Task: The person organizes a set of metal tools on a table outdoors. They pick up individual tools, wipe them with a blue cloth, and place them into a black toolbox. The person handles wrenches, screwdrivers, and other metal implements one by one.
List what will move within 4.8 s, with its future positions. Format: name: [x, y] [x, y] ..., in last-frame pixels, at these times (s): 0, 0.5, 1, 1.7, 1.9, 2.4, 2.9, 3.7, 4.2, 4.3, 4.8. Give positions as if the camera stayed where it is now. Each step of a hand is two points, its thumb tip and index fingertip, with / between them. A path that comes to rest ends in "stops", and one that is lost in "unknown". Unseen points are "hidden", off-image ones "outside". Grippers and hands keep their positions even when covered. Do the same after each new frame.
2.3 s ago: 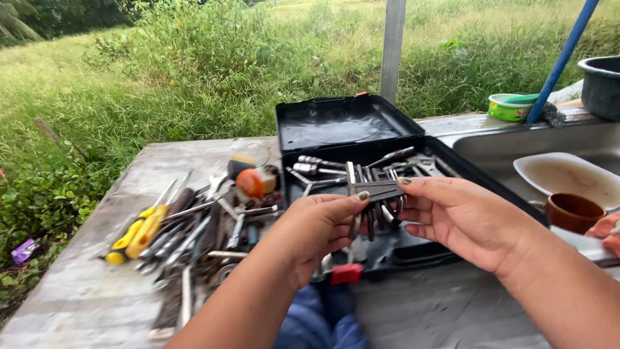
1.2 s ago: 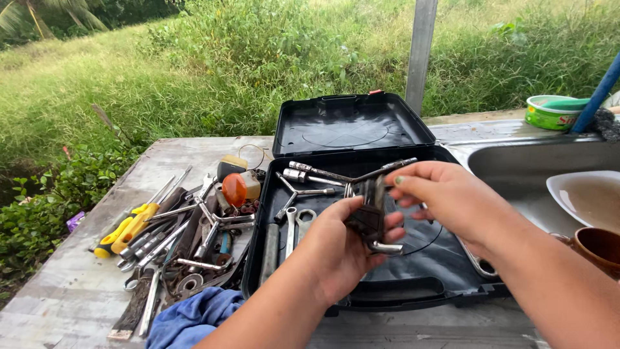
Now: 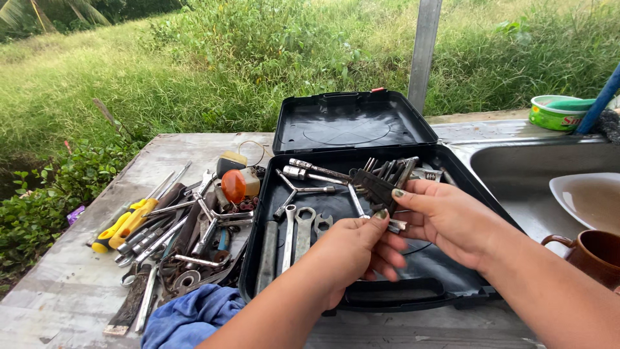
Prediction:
hex key set in black holder: [378, 188] [376, 192] [378, 191] [272, 199] [215, 226] [148, 238] [141, 222] [155, 217] [172, 223] [179, 225] [163, 214]
small silver hex key: hidden hidden hidden hidden hidden hidden hidden [177, 249] [138, 234] [146, 231] [175, 222]
left hand: [383, 218]/[396, 250] [391, 210]/[394, 244] [370, 217]/[357, 237] [145, 245]/[144, 268] [159, 252]/[164, 244] [136, 222]/[151, 233] [134, 218]/[142, 222] [147, 213]/[155, 216] [164, 217]/[175, 223] [171, 219]/[180, 226] [150, 207]/[159, 213]
right hand: [399, 195]/[386, 195] [393, 195]/[383, 195] [396, 194]/[388, 196] [293, 199]/[283, 201] [237, 219]/[229, 223] [202, 279]/[205, 269] [203, 274]/[211, 264] [177, 247]/[198, 239] [148, 245]/[156, 235] [152, 241]/[152, 226] [176, 213]/[187, 208]

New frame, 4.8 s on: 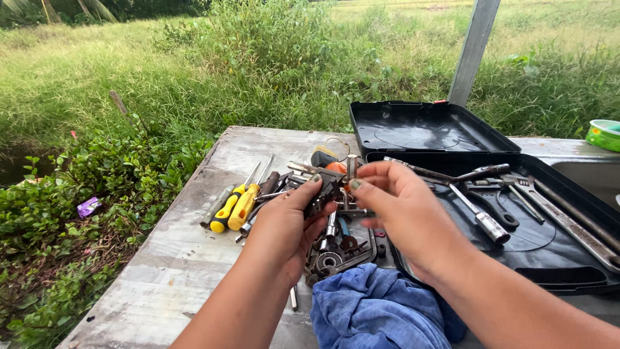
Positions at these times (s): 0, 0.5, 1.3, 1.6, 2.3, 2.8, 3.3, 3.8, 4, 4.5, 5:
hex key set in black holder: [325, 191] [332, 193] [334, 197] [336, 200] [322, 192] [214, 192] [241, 198] [292, 195] [298, 197] [304, 201] [331, 198]
long dark hex key: hidden hidden hidden hidden hidden hidden [307, 230] [319, 223] [335, 223] [343, 218] [352, 201]
left hand: [314, 183]/[320, 190] [320, 189]/[326, 195] [330, 192]/[332, 202] [331, 195]/[333, 204] [315, 188]/[318, 197] [215, 188]/[213, 195] [236, 195]/[235, 200] [285, 190]/[286, 198] [292, 194]/[293, 200] [300, 195]/[301, 202] [329, 194]/[331, 205]
right hand: [359, 188]/[356, 186] [366, 197]/[363, 185] [366, 207]/[373, 203] [369, 211]/[368, 197] [352, 218]/[353, 202] [343, 229]/[342, 216] [312, 213]/[309, 211] [376, 225]/[361, 234] [382, 226]/[368, 233] [389, 220]/[371, 228] [365, 196]/[377, 163]

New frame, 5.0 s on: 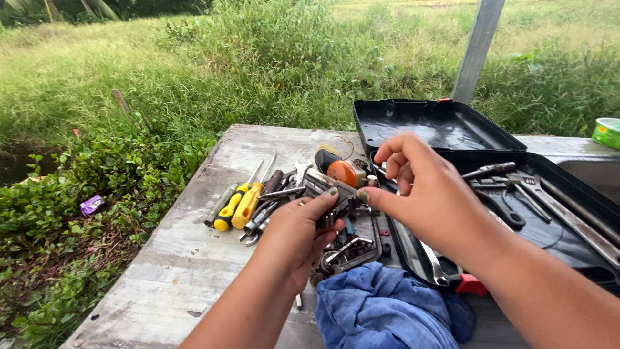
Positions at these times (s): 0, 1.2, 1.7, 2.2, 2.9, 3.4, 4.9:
hex key set in black holder: [335, 199] [554, 251] [565, 251] [576, 236] [577, 239] [545, 251] [574, 251]
left hand: [333, 195]/[335, 206] [544, 262]/[529, 243] [542, 269]/[538, 252] [555, 224]/[561, 208] [562, 252]/[565, 206] [507, 254]/[526, 226] [551, 268]/[536, 240]
right hand: [370, 197]/[381, 163] [566, 244]/[551, 240] [604, 276]/[583, 265] [595, 253]/[578, 257] [592, 235]/[596, 243] [587, 230]/[577, 229] outside

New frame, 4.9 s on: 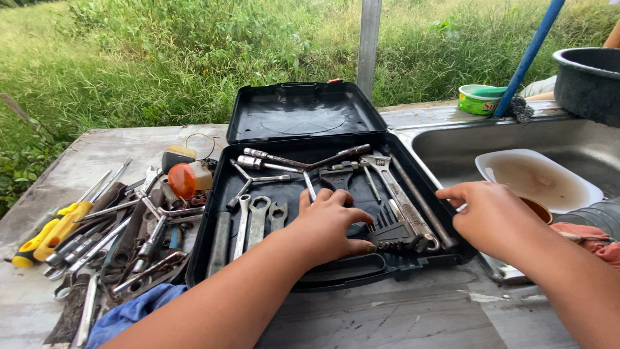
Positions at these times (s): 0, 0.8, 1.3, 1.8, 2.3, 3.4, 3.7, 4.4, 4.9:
hex key set in black holder: [391, 233] [380, 240] [373, 245] stops
Y-shaped socket wrench: [163, 216] [161, 217] [107, 183] [253, 190] [299, 145] [282, 161] [309, 162] [296, 161] [250, 176]
long silver ring wrench: hidden hidden hidden [91, 253] [91, 253] [91, 253] [91, 253] [91, 253] [105, 230]
left hand: [371, 253]/[369, 224] [159, 245]/[143, 240] [96, 205]/[86, 211] [183, 206]/[178, 208] [162, 222]/[152, 223] [282, 161]/[272, 155] [287, 157]/[276, 143] [244, 213]/[244, 189] [113, 240]/[95, 243]
right hand: [465, 216]/[443, 192] [196, 253]/[198, 244] [164, 214]/[171, 206] [282, 193]/[275, 193] [318, 155]/[308, 145] [310, 164]/[304, 178] [320, 178]/[324, 184] [299, 173]/[310, 153] [167, 232]/[167, 224]

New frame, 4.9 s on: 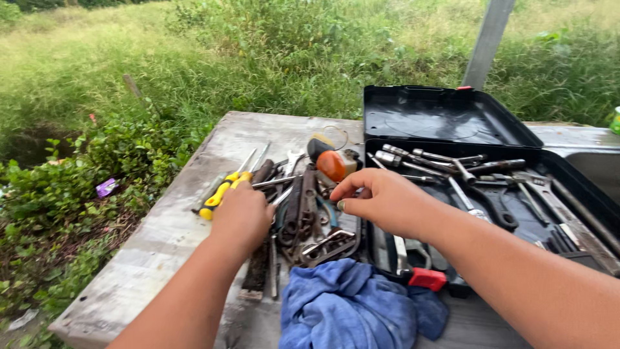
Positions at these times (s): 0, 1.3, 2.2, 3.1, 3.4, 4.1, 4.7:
blue cloth: [354, 306] [348, 227] [323, 235] [310, 279] [319, 284] [385, 270] [385, 270]
long silver ring wrench: [278, 199] hidden hidden [277, 188] [290, 194] [412, 166] [586, 223]
left hand: [273, 209]/[256, 209] [275, 201]/[283, 210] [314, 213]/[315, 216] [234, 125]/[252, 141] [231, 118]/[252, 144] [395, 68]/[377, 96] [565, 279]/[529, 245]
right hand: [345, 208]/[338, 202] [355, 129]/[330, 147] [326, 150]/[313, 160] [331, 211]/[311, 218] [349, 222]/[336, 234] [442, 215]/[430, 232] [593, 232]/[603, 244]

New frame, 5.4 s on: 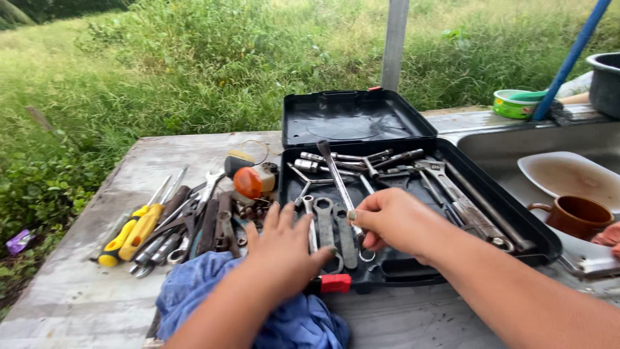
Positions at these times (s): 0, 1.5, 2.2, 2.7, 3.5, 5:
blue cloth: [242, 302] outside [212, 325] [236, 280] [242, 267] [252, 306]
long silver ring wrench: [343, 194] [423, 220] stops
dark rusty metal tool: [209, 226] [209, 226] [216, 217] [220, 215] hidden [328, 214]
left hand: [330, 248]/[305, 211] [248, 314]/[252, 281] [210, 227]/[205, 223] [224, 222]/[234, 213] [178, 197]/[213, 205] [320, 231]/[339, 164]
right hand: [350, 215]/[352, 228] [260, 332]/[240, 268] [250, 274]/[244, 268] [241, 180]/[229, 183] [231, 172]/[225, 176] [344, 180]/[339, 189]

